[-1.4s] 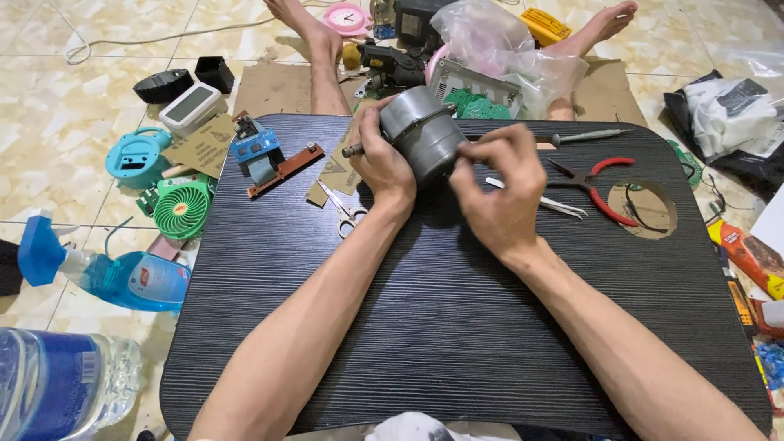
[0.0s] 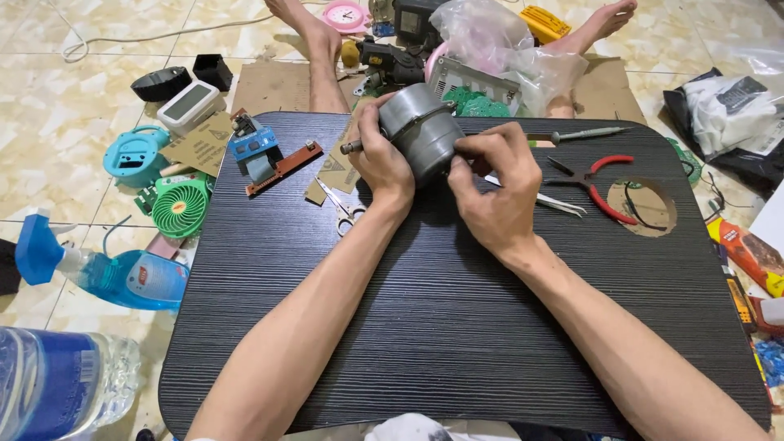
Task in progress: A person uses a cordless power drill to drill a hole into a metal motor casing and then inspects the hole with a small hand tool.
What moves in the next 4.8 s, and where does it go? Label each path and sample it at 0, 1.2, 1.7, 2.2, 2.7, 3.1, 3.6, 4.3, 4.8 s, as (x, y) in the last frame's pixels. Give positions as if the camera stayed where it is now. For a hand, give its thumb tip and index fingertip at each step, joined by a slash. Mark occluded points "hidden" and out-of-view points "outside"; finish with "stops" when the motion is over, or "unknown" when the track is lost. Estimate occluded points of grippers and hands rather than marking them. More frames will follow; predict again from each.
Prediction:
left hand: (374, 104)/(399, 90) (374, 106)/(398, 92) (373, 107)/(399, 94) (374, 107)/(401, 94) (373, 106)/(399, 92) (373, 107)/(398, 91) (374, 107)/(400, 94) (364, 110)/(378, 99) (372, 95)/(338, 109)
right hand: (458, 155)/(455, 145) (454, 158)/(448, 153) (456, 159)/(447, 152) (452, 163)/(444, 158) (460, 157)/(452, 151) (439, 174)/(432, 167) (453, 162)/(447, 155) (453, 158)/(448, 150) (464, 148)/(459, 137)

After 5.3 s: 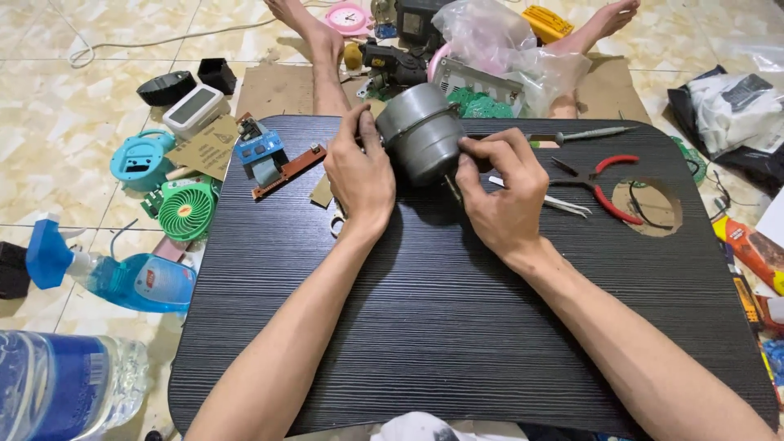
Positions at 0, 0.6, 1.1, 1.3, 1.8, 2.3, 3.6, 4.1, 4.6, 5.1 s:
gray metal motor: (423, 134) (428, 131) (431, 127) (432, 128) (433, 123) (436, 118) (433, 128) (434, 128) (433, 126) (430, 133)
tan sandpaper strip: (323, 189) (320, 185) (335, 165) stops
left hand: (365, 114)/(370, 106) (401, 98)/(394, 114) (410, 98)/(398, 107) (405, 101)/(395, 108) (392, 105)/(393, 86) (407, 104)/(401, 79) (401, 109)/(400, 97) (401, 108)/(400, 96) (398, 108)/(398, 95) (409, 100)/(397, 105)
right hand: (466, 151)/(461, 141) (468, 144)/(466, 138) (442, 168)/(439, 163) (442, 173)/(440, 170) (452, 156)/(451, 156) (460, 157)/(465, 139) (459, 160)/(455, 158) (452, 167)/(447, 165) (455, 164)/(453, 161) (461, 159)/(458, 155)

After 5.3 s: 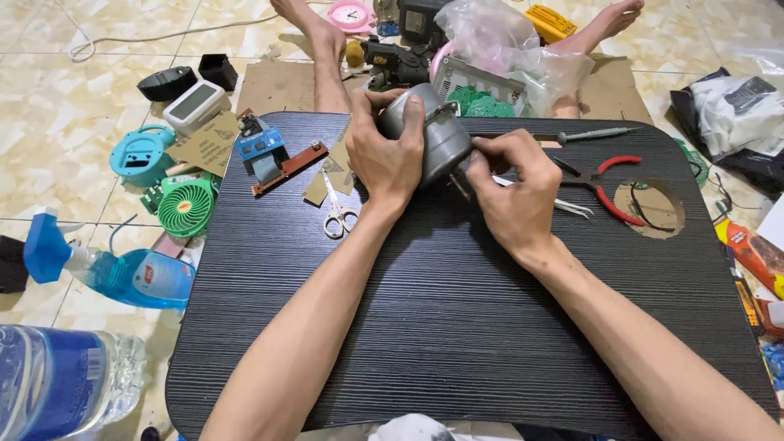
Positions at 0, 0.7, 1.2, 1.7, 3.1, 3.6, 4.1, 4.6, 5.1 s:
right hand: (477, 151)/(473, 145) (461, 159)/(460, 149) (458, 157)/(458, 150) (452, 161)/(450, 160) (469, 152)/(461, 144) stops

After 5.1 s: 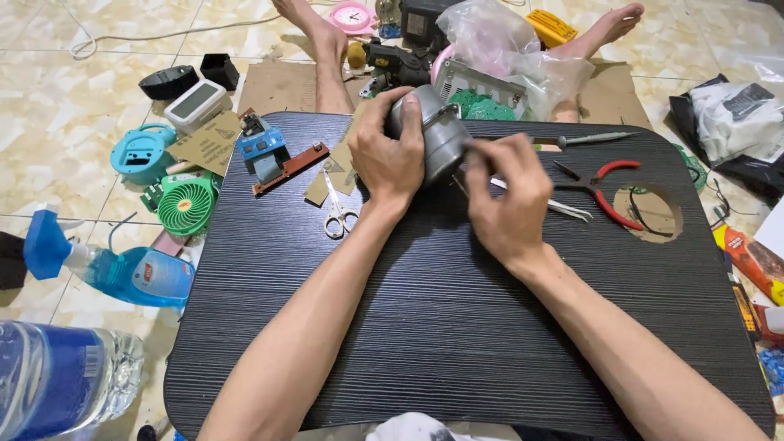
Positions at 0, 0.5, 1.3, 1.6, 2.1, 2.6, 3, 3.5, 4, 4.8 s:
gray metal motor: (434, 132) (434, 130) (433, 131) (434, 132) (434, 134) (438, 134) (452, 137) (474, 137) (456, 131) (446, 120)
left hand: (410, 98)/(412, 93) (410, 98)/(412, 91) (410, 98)/(412, 93) (410, 98)/(412, 92) (409, 97)/(411, 92) (415, 95)/(410, 88) (441, 105)/(436, 92) (466, 103)/(471, 92) (440, 97)/(438, 91) (460, 105)/(434, 76)
right hand: (470, 150)/(462, 144) (467, 150)/(457, 146) (456, 159)/(449, 154) (458, 158)/(449, 152) (481, 145)/(470, 140) (489, 140)/(477, 133) (501, 141)/(487, 135) (521, 143)/(517, 140) (493, 144)/(488, 134) (476, 154)/(478, 133)

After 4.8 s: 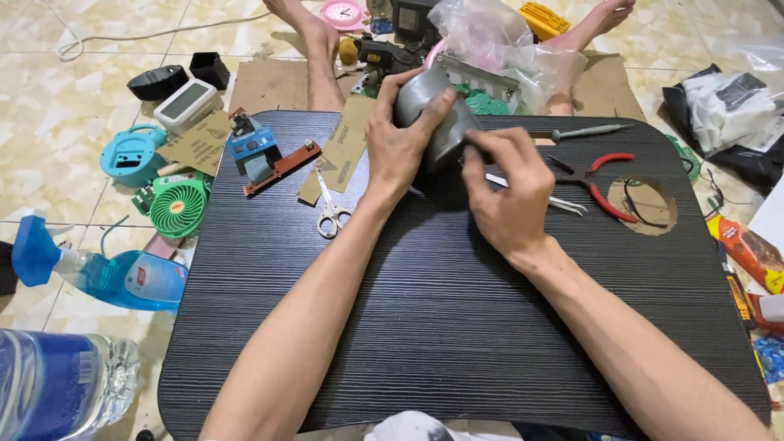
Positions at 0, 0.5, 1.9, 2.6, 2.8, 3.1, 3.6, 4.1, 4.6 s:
gray metal motor: (439, 119) (433, 122) (421, 131) stops
left hand: (452, 103)/(426, 74) (435, 104)/(410, 84) (411, 113)/(397, 98) (410, 112)/(398, 99) (410, 115)/(398, 98) (412, 107)/(399, 99) (420, 97)/(398, 96) stops
right hand: (469, 152)/(470, 131) (454, 170)/(450, 152) (461, 157)/(454, 145) (452, 166)/(443, 158) (446, 168)/(437, 159) (445, 164)/(442, 157) (455, 156)/(453, 154) (459, 153)/(458, 151) (448, 168)/(449, 169)

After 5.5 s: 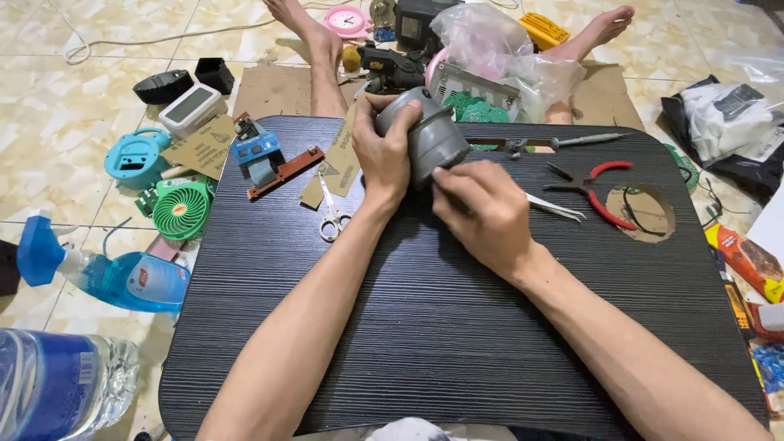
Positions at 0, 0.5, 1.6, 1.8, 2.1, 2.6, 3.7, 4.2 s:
left hand: (418, 103)/(400, 103) (420, 101)/(401, 99) (423, 103)/(402, 102) (422, 102)/(401, 101) (422, 102)/(401, 101) (417, 102)/(400, 101) (414, 109)/(400, 104) (424, 102)/(416, 86)
right hand: (434, 183)/(435, 176) (455, 159)/(451, 158) (458, 163)/(454, 157) (444, 177)/(445, 172) (448, 169)/(445, 163) (442, 181)/(440, 178) (467, 157)/(463, 151) (458, 161)/(452, 158)

